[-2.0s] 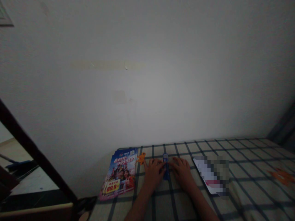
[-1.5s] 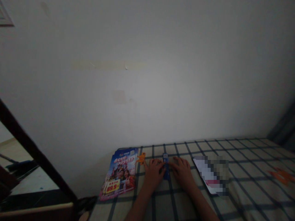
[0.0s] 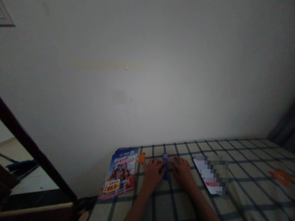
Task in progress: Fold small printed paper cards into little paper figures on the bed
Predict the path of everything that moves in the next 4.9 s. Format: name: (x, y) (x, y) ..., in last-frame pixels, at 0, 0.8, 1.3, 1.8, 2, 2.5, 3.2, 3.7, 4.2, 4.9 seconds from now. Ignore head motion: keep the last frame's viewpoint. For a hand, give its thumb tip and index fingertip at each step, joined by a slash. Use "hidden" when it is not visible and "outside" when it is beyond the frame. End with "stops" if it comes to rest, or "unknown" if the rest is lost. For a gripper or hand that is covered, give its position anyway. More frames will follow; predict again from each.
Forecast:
right hand: (175, 169)/(169, 162) (176, 170)/(169, 165) (176, 173)/(169, 168) (172, 173)/(170, 172) (170, 171)/(170, 172) (170, 171)/(170, 171) (171, 180)/(169, 171) (175, 170)/(172, 168) (174, 171)/(171, 169) (175, 165)/(172, 164)

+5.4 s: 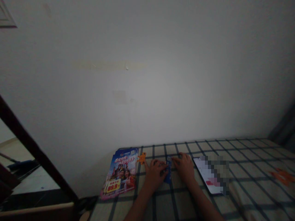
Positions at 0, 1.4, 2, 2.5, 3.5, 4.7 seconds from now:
right hand: (175, 161)/(173, 158) (173, 165)/(171, 159) (174, 168)/(172, 159) (172, 179)/(172, 162) (175, 173)/(172, 170) (175, 169)/(172, 164)

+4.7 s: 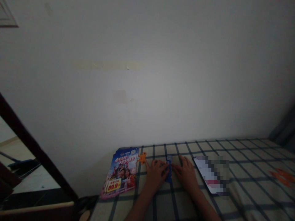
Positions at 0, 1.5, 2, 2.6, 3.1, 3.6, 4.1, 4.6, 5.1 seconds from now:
right hand: (175, 169)/(172, 164) (174, 161)/(173, 156) (177, 158)/(174, 155) (173, 159)/(172, 155) (174, 167)/(172, 157) (174, 175)/(172, 163) (174, 182)/(173, 165) (175, 171)/(173, 170) (175, 165)/(173, 164)

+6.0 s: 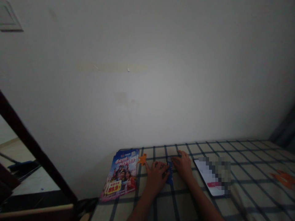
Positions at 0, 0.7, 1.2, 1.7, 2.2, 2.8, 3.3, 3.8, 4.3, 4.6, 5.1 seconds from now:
folded blue and red printed paper: (170, 171) (170, 170) (170, 171) (170, 170) (170, 170) (170, 170) (170, 170) (168, 168) (170, 168) (172, 166) (171, 163)
right hand: (175, 160)/(172, 158) (174, 168)/(173, 161) (175, 177)/(174, 166) (174, 184)/(174, 167) (176, 177)/(174, 172) (175, 168)/(173, 161) (174, 163)/(173, 156) (177, 163)/(174, 159) (174, 166)/(172, 166) (175, 164)/(175, 165) (175, 165)/(173, 163)

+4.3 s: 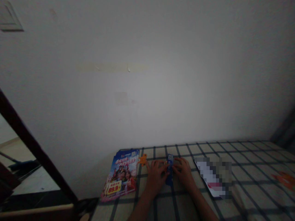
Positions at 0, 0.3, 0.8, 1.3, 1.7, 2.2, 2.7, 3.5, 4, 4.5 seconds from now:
right hand: (174, 167)/(172, 166) (176, 165)/(175, 165) (175, 166)/(173, 163) (174, 167)/(172, 164) (173, 167)/(172, 165) (173, 167)/(172, 165) (173, 167)/(173, 165) (175, 167)/(175, 164) (177, 166)/(177, 163) (176, 167)/(174, 165)

